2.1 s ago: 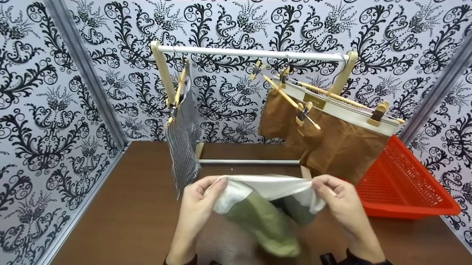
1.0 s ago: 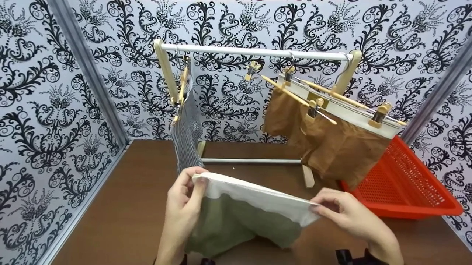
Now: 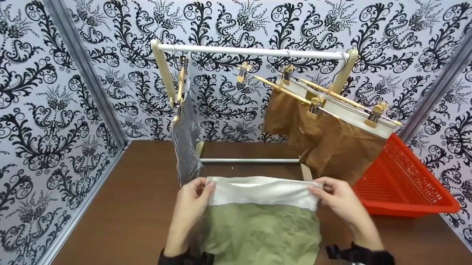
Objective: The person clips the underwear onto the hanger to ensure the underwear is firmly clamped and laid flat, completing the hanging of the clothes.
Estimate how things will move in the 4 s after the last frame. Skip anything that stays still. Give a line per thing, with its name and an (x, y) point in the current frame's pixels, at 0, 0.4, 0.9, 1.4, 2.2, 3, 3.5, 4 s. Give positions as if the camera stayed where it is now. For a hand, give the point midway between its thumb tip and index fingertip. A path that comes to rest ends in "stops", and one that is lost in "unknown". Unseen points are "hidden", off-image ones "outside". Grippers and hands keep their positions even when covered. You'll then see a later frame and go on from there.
left hand: (215, 186) (213, 189) (212, 182) (213, 178) (231, 210) (239, 214) (262, 154) (276, 101)
right hand: (310, 190) (299, 190) (300, 186) (302, 179) (288, 212) (287, 187) (319, 136) (313, 115)

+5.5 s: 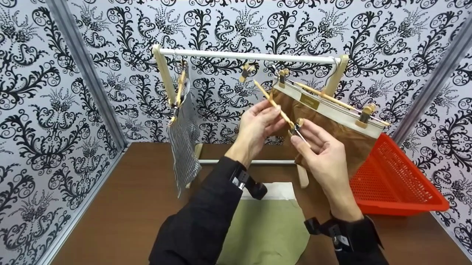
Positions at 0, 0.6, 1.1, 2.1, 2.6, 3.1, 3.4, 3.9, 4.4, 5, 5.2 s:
green underwear with white waistband: (264, 225) (264, 225) (264, 225) (264, 225) (264, 225) (264, 225) (264, 225) (264, 225) (264, 225) (240, 212) (237, 214)
wooden clip hanger: (274, 104) (265, 116) (261, 123) (257, 152) (255, 168) (256, 176) (254, 177) (254, 178) (254, 178) (253, 177) (257, 178)
left hand: (279, 106) (274, 121) (267, 127) (218, 150) (222, 168) (224, 179) (224, 178) (221, 182) (215, 184) stops
right hand: (298, 131) (293, 140) (298, 137) (291, 153) (284, 168) (284, 174) (282, 177) (283, 179) (284, 177) (241, 174) (231, 174)

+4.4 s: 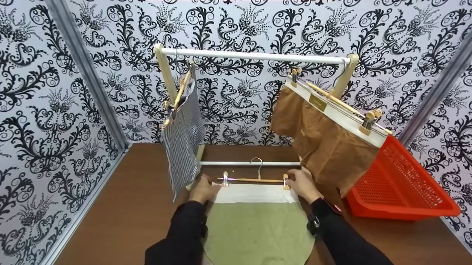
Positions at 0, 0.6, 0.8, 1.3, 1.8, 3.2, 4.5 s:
green underwear with white waistband: (258, 224) (249, 224) (246, 225) (242, 226) (243, 226) (248, 227) (247, 228)
right hand: (288, 180) (245, 177) (234, 177) (227, 180) (224, 181) (225, 176) (223, 175)

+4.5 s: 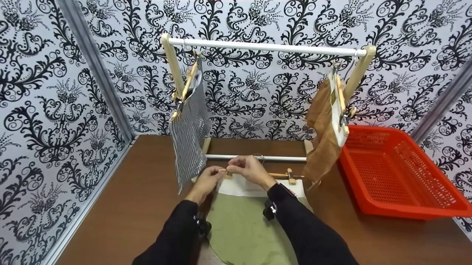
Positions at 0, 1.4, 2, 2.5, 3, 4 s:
green underwear with white waistband: (252, 222) (260, 218) (266, 219) (272, 222) stops
wooden clip hanger: (265, 174) (256, 174) (260, 176) (254, 177) (259, 176) (258, 176)
left hand: (227, 174) (224, 173) (248, 166) (282, 175) (289, 183) (289, 182)
right hand: (230, 169) (257, 174) (290, 181) (299, 185) (298, 190) (295, 188)

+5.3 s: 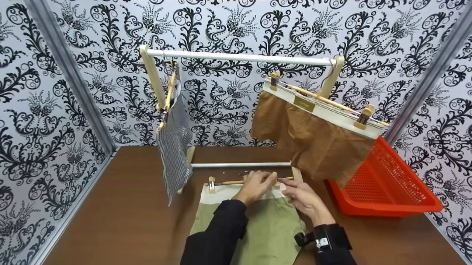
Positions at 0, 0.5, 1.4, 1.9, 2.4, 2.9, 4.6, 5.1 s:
left hand: (276, 178) (275, 176) (275, 172) (275, 172) (275, 169) (272, 164) (275, 171) (270, 170)

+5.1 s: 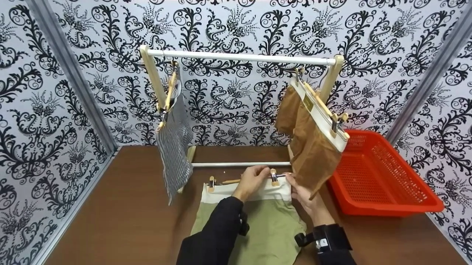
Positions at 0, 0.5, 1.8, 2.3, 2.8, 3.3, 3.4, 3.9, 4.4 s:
green underwear with white waistband: hidden (256, 223) (254, 224) (253, 224) (248, 215) (238, 209) (235, 207) (232, 196) (237, 191)
wooden clip hanger: (240, 180) (248, 181) (247, 184) (249, 183) (247, 175) (240, 170) (240, 169) (239, 158) (241, 149)
left hand: (270, 170) (247, 176) (246, 187) (249, 185) (248, 177) (239, 167) (238, 166) (230, 151) (217, 125)

